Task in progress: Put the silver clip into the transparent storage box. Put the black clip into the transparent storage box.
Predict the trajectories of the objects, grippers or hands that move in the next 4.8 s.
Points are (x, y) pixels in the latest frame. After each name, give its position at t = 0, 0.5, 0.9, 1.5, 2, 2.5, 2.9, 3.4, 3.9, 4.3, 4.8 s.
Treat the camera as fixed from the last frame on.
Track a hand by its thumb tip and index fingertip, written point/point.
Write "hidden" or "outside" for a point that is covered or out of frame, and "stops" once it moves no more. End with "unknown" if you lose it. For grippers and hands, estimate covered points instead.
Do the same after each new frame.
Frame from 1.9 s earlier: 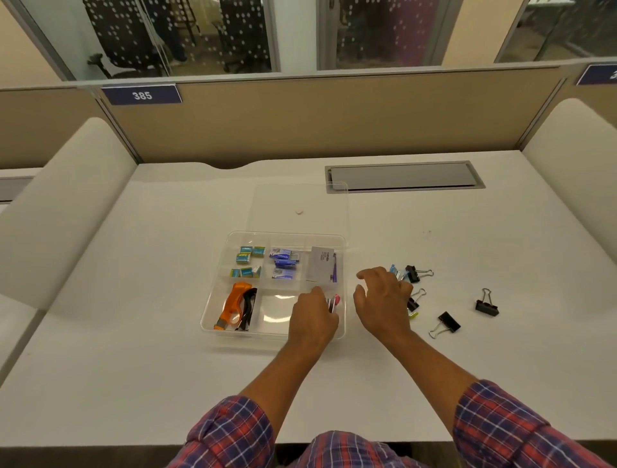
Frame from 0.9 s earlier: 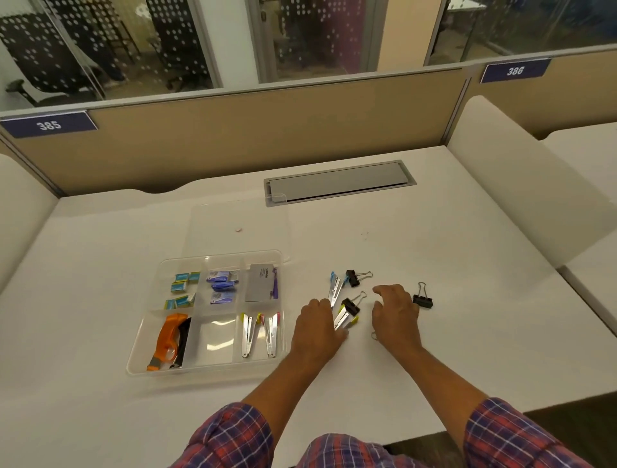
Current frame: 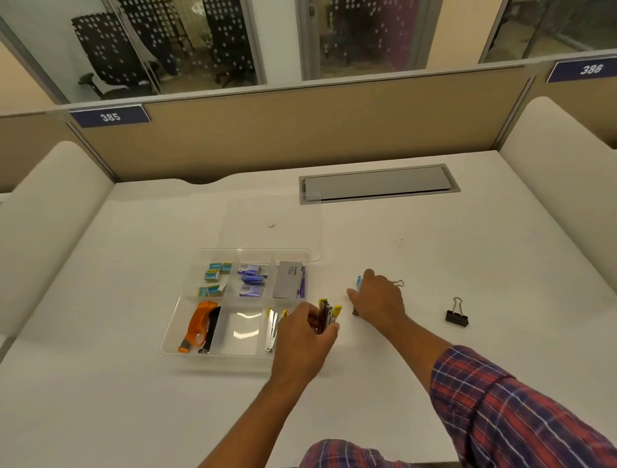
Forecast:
silver stapler with yellow tip: (327, 316) (263, 312) (275, 315) (283, 315) (275, 316) (275, 321) stops
silver stapler with blue tip: (359, 289) (341, 275) (289, 309) (291, 308) (284, 320) (294, 332) stops
black binder clip: (395, 284) (395, 284) (395, 284) (395, 284) (395, 284) (395, 284) (393, 283) (390, 282) (391, 279) (370, 270) hidden
black binder clip: (457, 317) (457, 317) (457, 317) (457, 317) (457, 317) (457, 317) (457, 317) (453, 313) (457, 304) (454, 302) (421, 324)
left hand: (337, 324)/(324, 319) (276, 317)/(264, 318) (281, 318)/(269, 318) (279, 322)/(272, 317) (273, 312)/(268, 314) (293, 305)/(282, 275) (352, 304)/(343, 268) (385, 295)/(391, 279) (388, 288)/(390, 280) (373, 264)/(377, 260) (401, 324)/(369, 287)
right hand: (351, 288)/(366, 285) (337, 275)/(344, 273) (286, 311)/(294, 302) (285, 313)/(296, 302) (289, 324)/(294, 322) (298, 304)/(308, 272) (372, 306)/(386, 276) (443, 314)/(451, 300) (455, 300)/(448, 289) (445, 292)/(435, 283) (424, 350)/(411, 321)

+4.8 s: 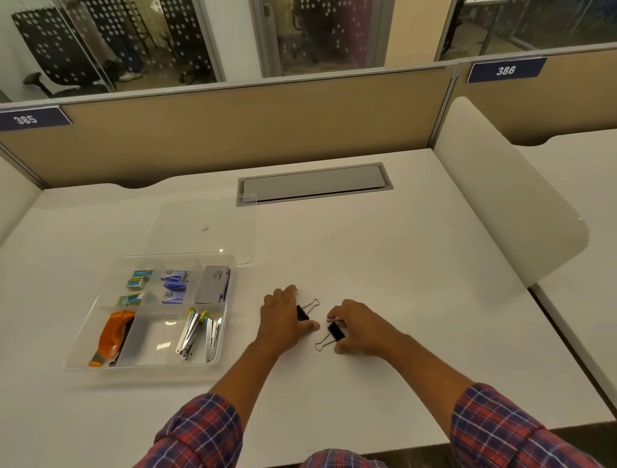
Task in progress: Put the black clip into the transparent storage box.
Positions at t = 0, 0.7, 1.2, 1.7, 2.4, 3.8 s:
black binder clip: (303, 313) (286, 292) (190, 279) (112, 294) (148, 339) hidden
black binder clip: (335, 332) (326, 325) (255, 295) (148, 334) hidden hidden
black binder clip: (338, 321) (339, 322) (271, 296) (224, 310) (155, 331) hidden
left hand: (320, 323)/(293, 288) (289, 291)/(288, 290) (190, 285)/(195, 296) (107, 298)/(118, 305) (136, 325)/(144, 314) (152, 247)/(144, 219)
right hand: (337, 348)/(330, 319) (339, 331)/(334, 326) (261, 307)/(261, 302) (150, 340)/(157, 328) (177, 311)/(171, 299) (177, 249)/(197, 220)

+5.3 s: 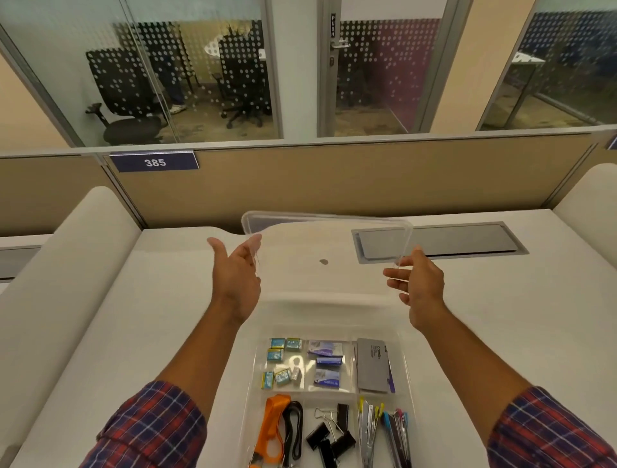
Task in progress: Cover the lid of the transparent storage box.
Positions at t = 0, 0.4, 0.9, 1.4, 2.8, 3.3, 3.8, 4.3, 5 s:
transparent box lid: (324, 261) (323, 295) (327, 363) (328, 393) (329, 390) (329, 391) (329, 393) (330, 395) (330, 398)
left hand: (213, 242)/(262, 243) (238, 275)/(251, 285) (250, 332)/(244, 353) (250, 362)/(248, 380) (297, 340)/(283, 315) (295, 346)/(279, 317) (283, 360)/(256, 331) (285, 371)/(255, 338) (320, 426)/(279, 376)
right hand: (411, 254)/(397, 266) (395, 305)/(401, 290) (401, 348)/(406, 340) (406, 375)/(411, 371) (358, 348)/(371, 320) (375, 358)/(394, 330) (381, 373)/(401, 343) (384, 386)/(403, 354) (352, 433)/(374, 387)

